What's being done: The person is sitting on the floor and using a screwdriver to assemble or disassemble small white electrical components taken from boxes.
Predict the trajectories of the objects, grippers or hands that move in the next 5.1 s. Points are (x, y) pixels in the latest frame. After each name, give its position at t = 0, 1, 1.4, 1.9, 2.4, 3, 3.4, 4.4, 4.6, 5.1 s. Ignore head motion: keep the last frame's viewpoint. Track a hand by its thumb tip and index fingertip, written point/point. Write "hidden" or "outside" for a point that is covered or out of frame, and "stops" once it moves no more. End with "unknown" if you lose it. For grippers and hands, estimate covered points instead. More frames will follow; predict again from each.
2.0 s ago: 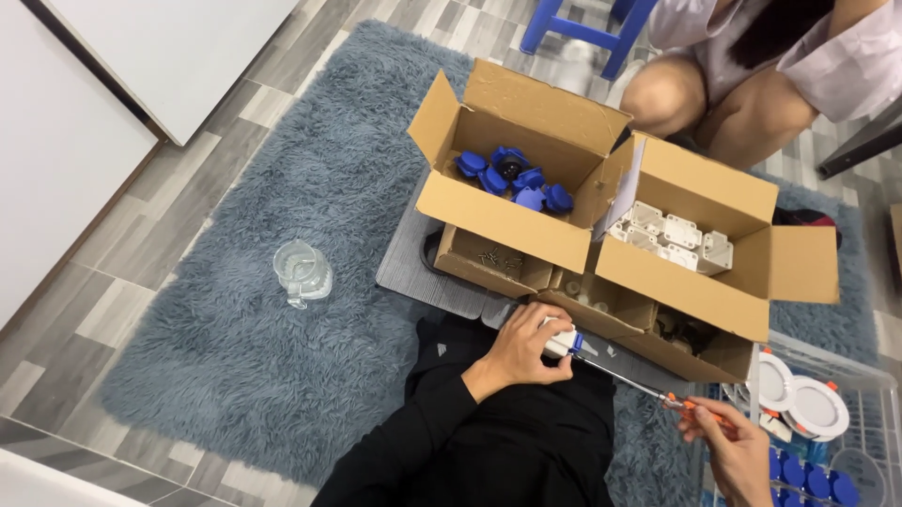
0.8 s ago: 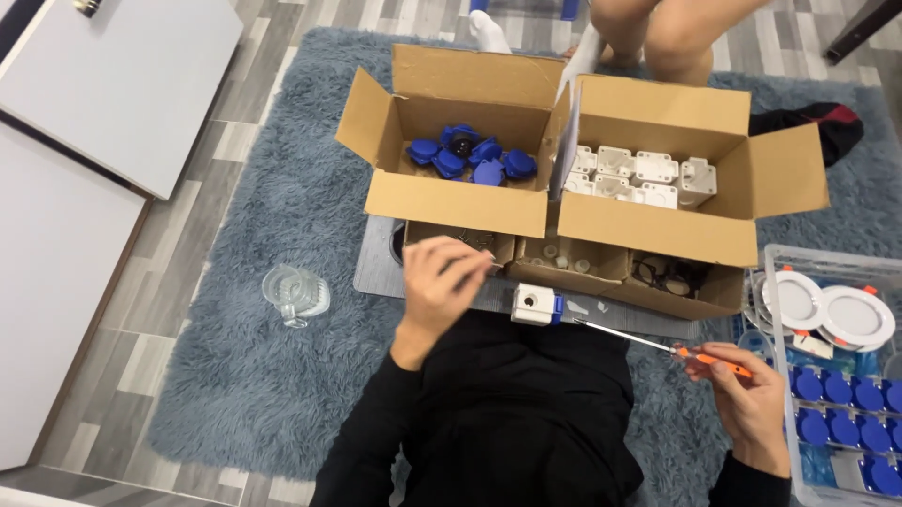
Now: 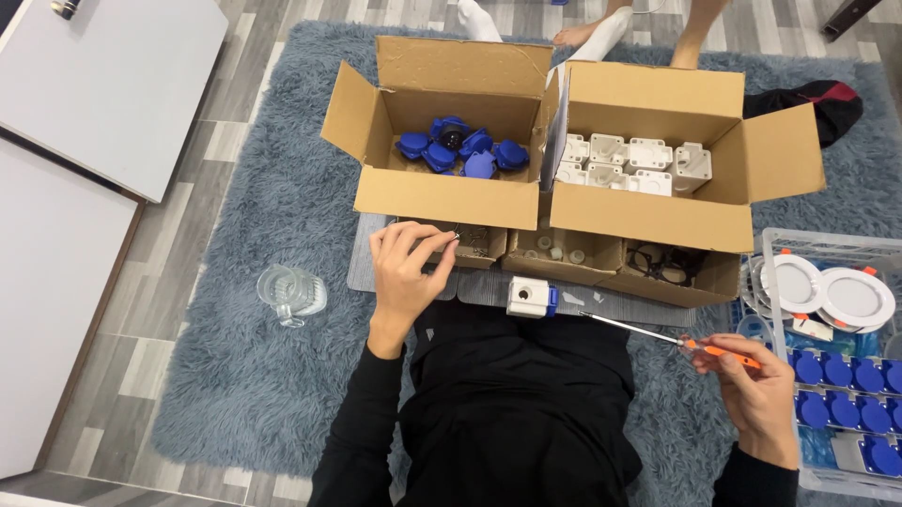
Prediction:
orange-handled screwdriver: (685, 344) (668, 338) (657, 346) (650, 342) stops
small metal screw: (457, 235) (569, 301) hidden hidden hidden hidden hidden hidden hidden hidden
left hand: (450, 242)/(451, 236) (541, 322)/(554, 290) (544, 331)/(546, 314) (546, 320)/(547, 310) stops
right hand: (724, 357)/(718, 342) (718, 352)/(707, 340) (708, 356)/(697, 345) (697, 351)/(685, 341) (687, 350)/(669, 345) (693, 346)/(673, 343) (683, 339)/(662, 345) (674, 354)/(669, 332) (679, 344)/(667, 335) (684, 335)/(665, 333)

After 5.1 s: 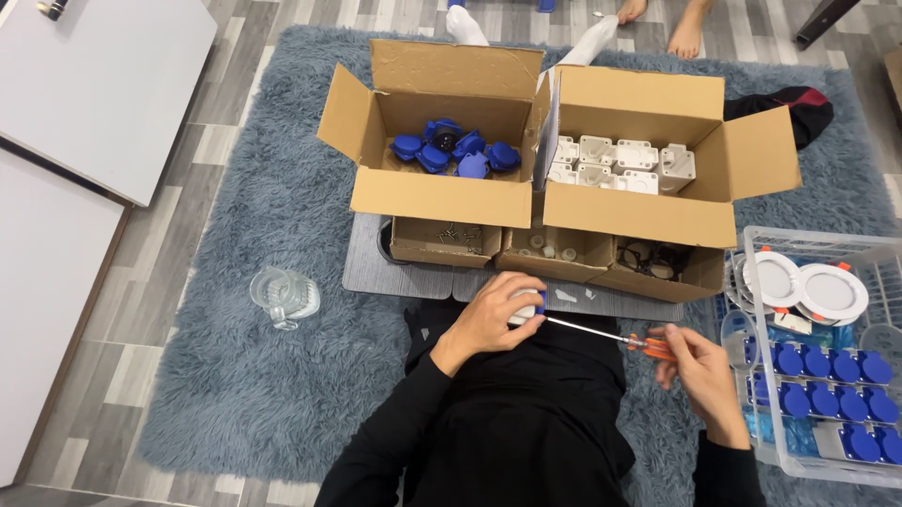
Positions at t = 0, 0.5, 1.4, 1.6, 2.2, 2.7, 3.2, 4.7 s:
orange-handled screwdriver: (633, 342) (634, 338) (637, 338) (635, 340) (629, 337) (628, 329) (628, 334) (662, 333)
left hand: (539, 319)/(539, 306) (538, 319)/(539, 306) (535, 319)/(540, 303) (532, 318)/(538, 301) (531, 317)/(536, 300) (531, 317)/(535, 301) (533, 315)/(535, 301) (475, 251)/(474, 250)
right hand: (672, 333)/(654, 331) (672, 337)/(661, 326) (668, 360)/(672, 330) (673, 344)/(661, 328) (663, 335)/(651, 325) (666, 328)/(650, 321) (663, 330)/(652, 324) (700, 349)/(699, 334)

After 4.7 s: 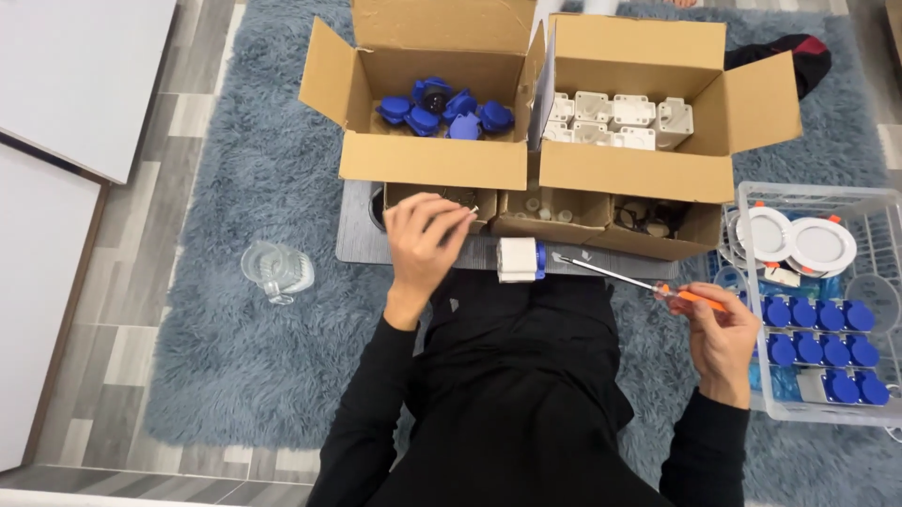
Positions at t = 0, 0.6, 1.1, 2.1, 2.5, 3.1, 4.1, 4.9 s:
orange-handled screwdriver: (660, 290) (649, 282) (646, 284) (635, 291) stops
small metal screw: (474, 210) (552, 243) (551, 250) hidden hidden hidden hidden hidden
left hand: (468, 214)/(466, 213) (544, 273)/(531, 230) (534, 274)/(545, 241) (540, 272)/(544, 257) (539, 273)/(546, 260) stops
right hand: (698, 304)/(698, 290) (690, 301)/(686, 283) (689, 299)/(683, 284) (679, 303)/(671, 287) (674, 292)/(663, 287) (669, 294)/(663, 283) (668, 288)/(656, 284) (667, 297)/(666, 278)

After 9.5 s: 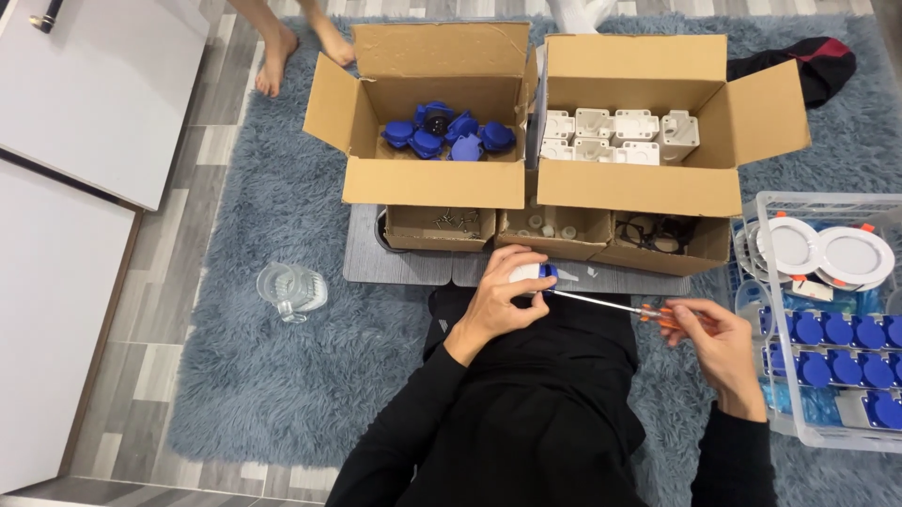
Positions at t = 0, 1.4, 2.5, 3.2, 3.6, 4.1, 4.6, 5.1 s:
orange-handled screwdriver: (644, 313) (647, 311) (653, 313) (666, 307) (665, 306) (662, 299) (659, 304) (653, 312)
small metal screw: hidden hidden hidden hidden (463, 220) (561, 261) (557, 277) hidden
left hand: (538, 296)/(553, 282) (539, 295)/(554, 282) (541, 293)/(551, 285) (502, 250)/(501, 243) (464, 226)/(461, 226) (548, 298)/(540, 256) (539, 303)/(545, 269) (545, 304)/(543, 288)
right hand: (678, 312)/(670, 303) (676, 325)/(675, 311) (677, 330)/(679, 312) (695, 325)/(700, 304) (693, 324)/(695, 304) (709, 320)/(702, 301) (714, 317)/(709, 306) (706, 319)/(699, 309)

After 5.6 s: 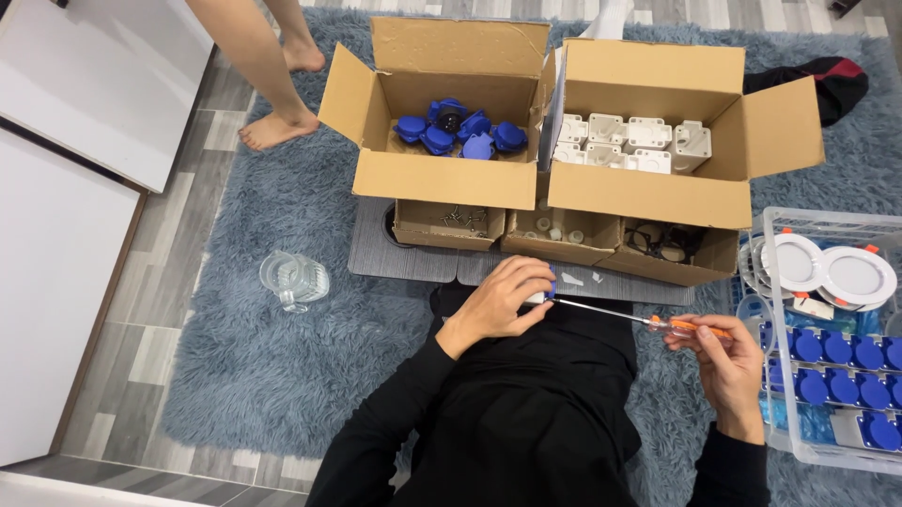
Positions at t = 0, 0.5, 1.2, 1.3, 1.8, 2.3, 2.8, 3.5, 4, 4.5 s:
right hand: (704, 331)/(698, 321) (699, 322)/(686, 320) (686, 318)/(672, 314) (682, 325)/(676, 311) (683, 322)/(673, 314) (682, 322)/(669, 314) (680, 321)/(667, 314) (676, 328)/(663, 317) (687, 324)/(668, 312) (675, 344)/(676, 329)

